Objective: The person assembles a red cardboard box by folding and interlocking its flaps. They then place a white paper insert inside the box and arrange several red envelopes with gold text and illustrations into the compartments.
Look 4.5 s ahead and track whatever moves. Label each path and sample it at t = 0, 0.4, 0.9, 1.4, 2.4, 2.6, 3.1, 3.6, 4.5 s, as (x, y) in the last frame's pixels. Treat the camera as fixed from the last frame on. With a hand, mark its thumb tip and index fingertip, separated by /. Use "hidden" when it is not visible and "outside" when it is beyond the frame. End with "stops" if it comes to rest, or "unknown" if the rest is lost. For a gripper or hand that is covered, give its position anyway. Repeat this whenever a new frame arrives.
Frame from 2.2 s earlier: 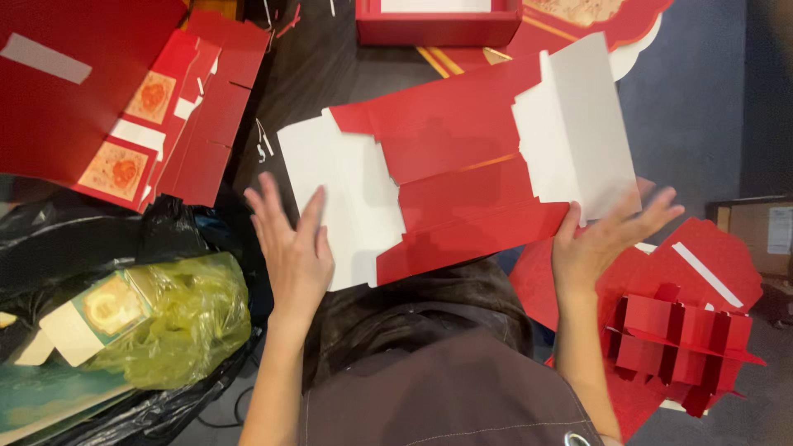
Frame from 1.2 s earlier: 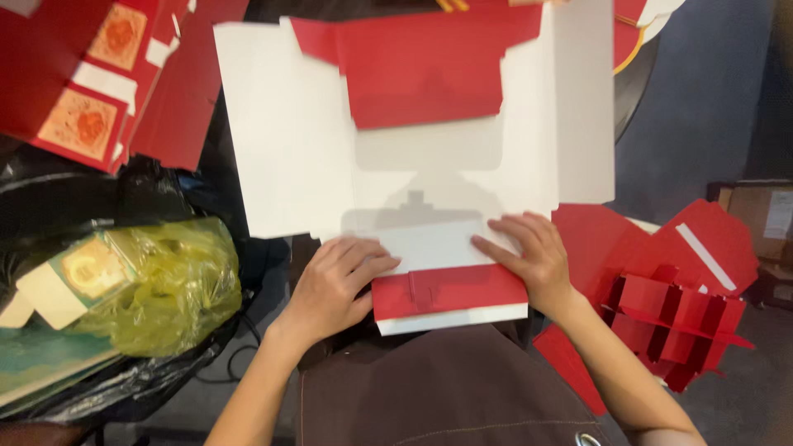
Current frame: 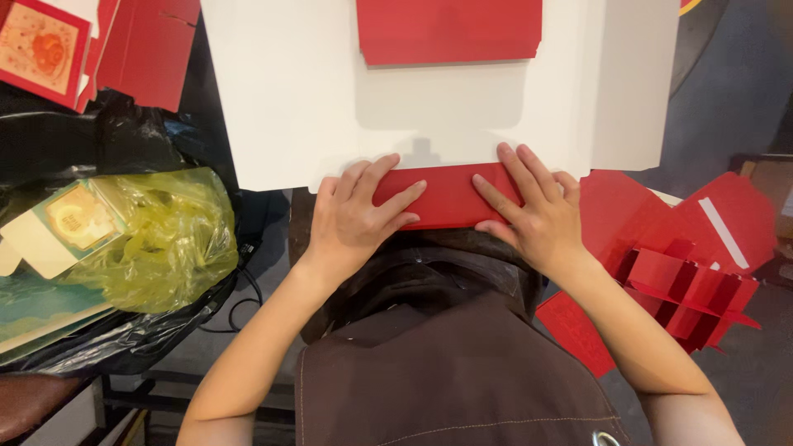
red and white foldable cardboard box: (444, 84) (441, 81) (441, 56) (445, 62) (445, 52) (449, 59) (447, 10) (449, 19) (439, 52)
left hand: (413, 214)/(420, 180) (407, 225)/(405, 154) (388, 268)/(437, 251) (356, 231)/(382, 191) (395, 228)/(386, 235) (401, 240)/(418, 233) (381, 190)/(401, 182) (397, 155)/(398, 95) (399, 223)/(429, 184)
right hand: (476, 224)/(478, 176) (490, 221)/(500, 164) (541, 238)/(512, 227) (537, 219)/(526, 197) (514, 225)/(496, 223) (500, 239)/(497, 234) (506, 207)/(482, 189) (482, 150)/(511, 88) (469, 218)/(448, 191)

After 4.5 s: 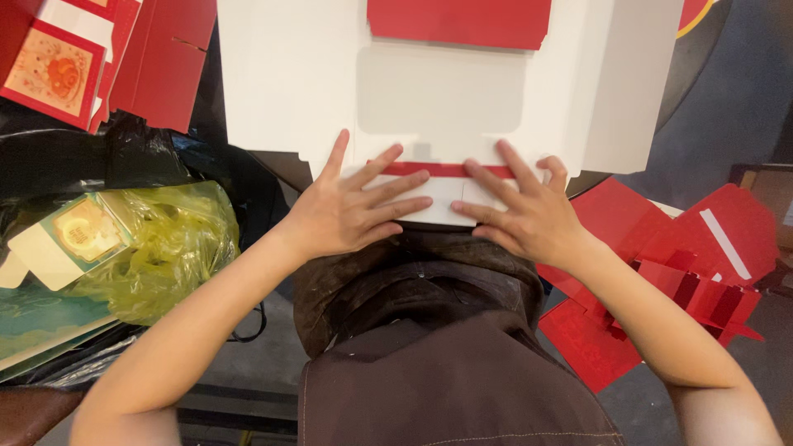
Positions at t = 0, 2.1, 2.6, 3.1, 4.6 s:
red and white foldable cardboard box: (446, 64) outside (549, 79) (562, 80) (529, 105)
left hand: (405, 235)/(435, 197) (622, 281)/(770, 192) (399, 189)/(424, 165) (513, 224)/(544, 206) (461, 224)/(496, 209)
right hand: (476, 231)/(455, 204) outside (551, 253)/(596, 244) (640, 220)/(625, 203) (581, 260)/(556, 207)

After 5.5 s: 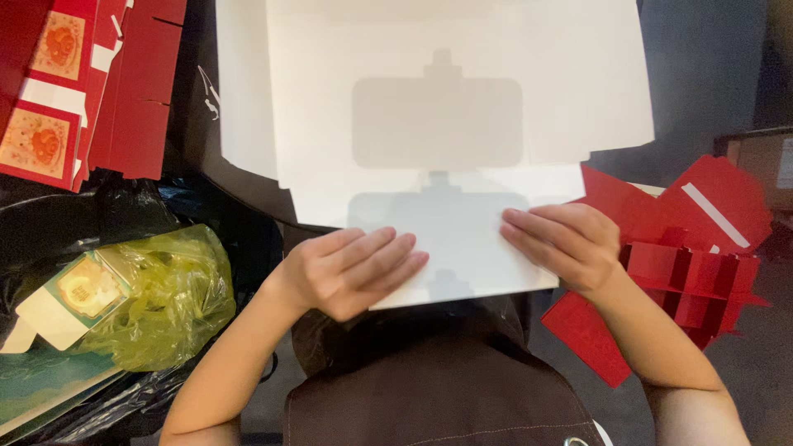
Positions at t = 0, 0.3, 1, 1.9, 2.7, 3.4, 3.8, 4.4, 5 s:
red and white foldable cardboard box: (434, 81) (429, 70) (416, 79) (410, 90) (414, 72) (404, 57) (404, 106) (376, 132) (383, 155)
left hand: (400, 254)/(419, 247) (387, 230)/(401, 210) (380, 226)/(377, 205) (388, 224)/(369, 221) (388, 225)/(406, 183) (342, 150)/(328, 93) (320, 206)/(349, 160) (235, 61)/(220, 22) (291, 49)/(278, 47)
right hand: (517, 234)/(504, 221) (481, 227)/(479, 203) (499, 209)/(505, 192) (471, 206)/(483, 198) (459, 229)/(441, 177) (500, 116)/(513, 68) outside (479, 98)/outside (432, 29)/outside

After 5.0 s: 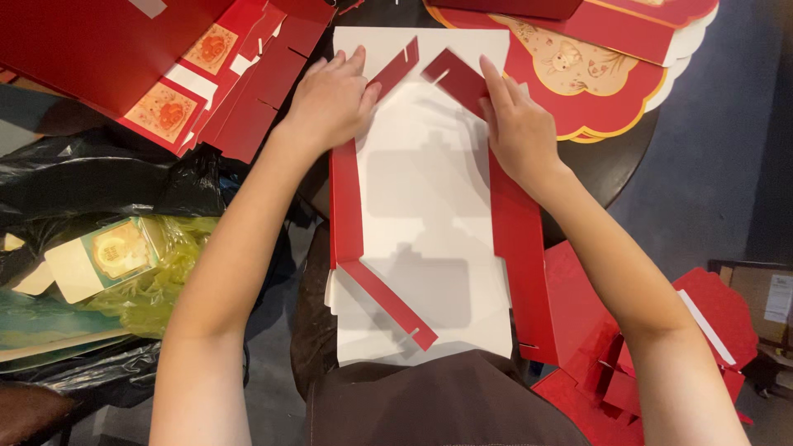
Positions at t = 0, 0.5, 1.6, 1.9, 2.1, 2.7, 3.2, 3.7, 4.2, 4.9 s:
red and white foldable cardboard box: (424, 192) (424, 203) (432, 207) (433, 210) (433, 206) (439, 207) (443, 202) (445, 201) (447, 192) (442, 185)
left hand: (373, 94)/(360, 90) (374, 119)/(383, 101) (347, 134)/(338, 96) (346, 138)/(342, 110) (351, 125)/(345, 105) (353, 134)/(347, 90) (356, 119)/(341, 94) (358, 140)/(348, 100) (352, 144)/(352, 106) (378, 122)/(348, 72)
right hand: (487, 105)/(486, 60) (484, 123)/(451, 78) (527, 133)/(547, 77) (529, 140)/(533, 110) (524, 140)/(526, 114) (527, 155)/(544, 101) (543, 162)/(561, 108) (540, 157)/(552, 106) (536, 165)/(544, 116) (538, 157)/(546, 128)

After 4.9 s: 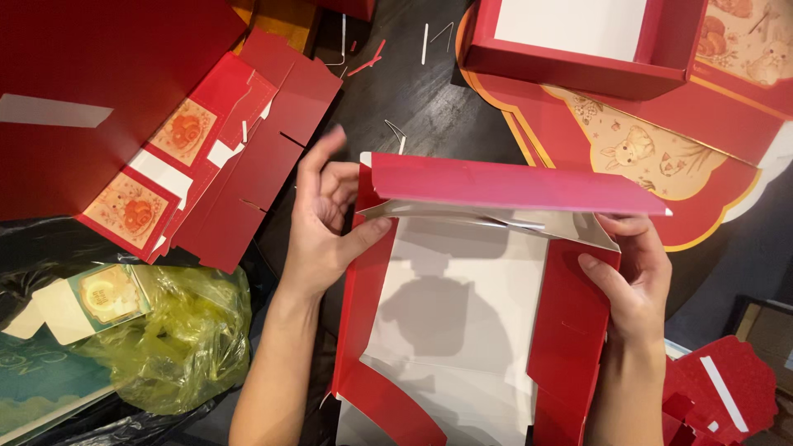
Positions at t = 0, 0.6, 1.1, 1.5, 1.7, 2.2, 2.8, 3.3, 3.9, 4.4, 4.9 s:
red and white foldable cardboard box: (461, 304) (462, 296) (461, 299) (473, 284) (472, 278) (478, 287) (508, 278) (550, 264) (550, 268) (493, 280) (471, 300)
left hand: (390, 225)/(358, 159) (388, 205)/(391, 155) (369, 199)/(373, 171) (346, 208)/(367, 168) (349, 209)/(366, 169) (361, 210)/(373, 182) (445, 221)/(494, 126) (609, 290)/(642, 232) (604, 276)/(615, 260) (490, 285)/(512, 255) (390, 210)/(374, 146)
right hand: (583, 262)/(601, 228) (589, 227)/(592, 213) (587, 245)/(608, 193) (577, 271)/(618, 186) (566, 259)/(624, 179) (577, 245)/(611, 210) (586, 279)/(650, 208) (595, 281)/(644, 202) (572, 276)/(642, 196) (563, 263)/(608, 208) (637, 255)/(638, 220)

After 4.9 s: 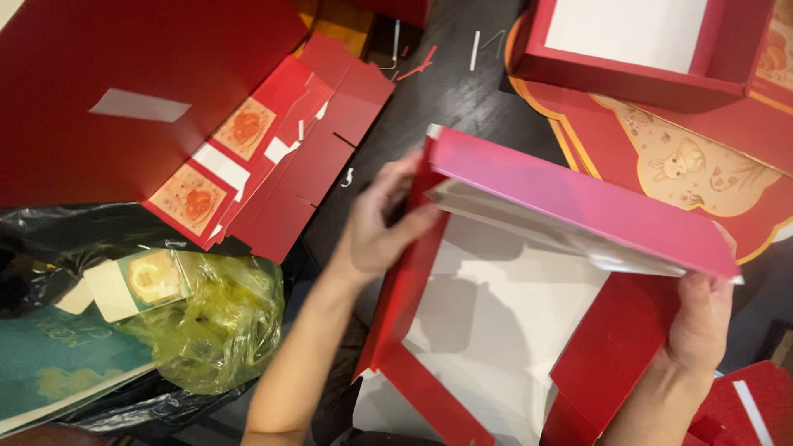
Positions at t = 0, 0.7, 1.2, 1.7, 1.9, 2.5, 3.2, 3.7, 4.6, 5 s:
red and white foldable cardboard box: (514, 304) (488, 308) (484, 303) (480, 316) (483, 317) (481, 311) (477, 322) (475, 323) (473, 325) (469, 325)
left hand: (439, 211)/(425, 146) (416, 179)/(428, 157) (423, 177)/(440, 157) (429, 183)/(450, 170) (425, 179)/(450, 175) (438, 181)/(454, 166) (430, 207)/(438, 175) (447, 210)/(452, 175) (536, 208)/(532, 198) (536, 213)/(527, 205)
right hand: (693, 268)/(693, 231) (633, 237)/(666, 214) (615, 214)/(620, 194) (602, 229)/(600, 198) (603, 237)/(598, 196) (605, 220)/(603, 200) (579, 258)/(599, 207) (581, 251)/(600, 211) (588, 225)/(589, 201) (575, 221)/(566, 203)

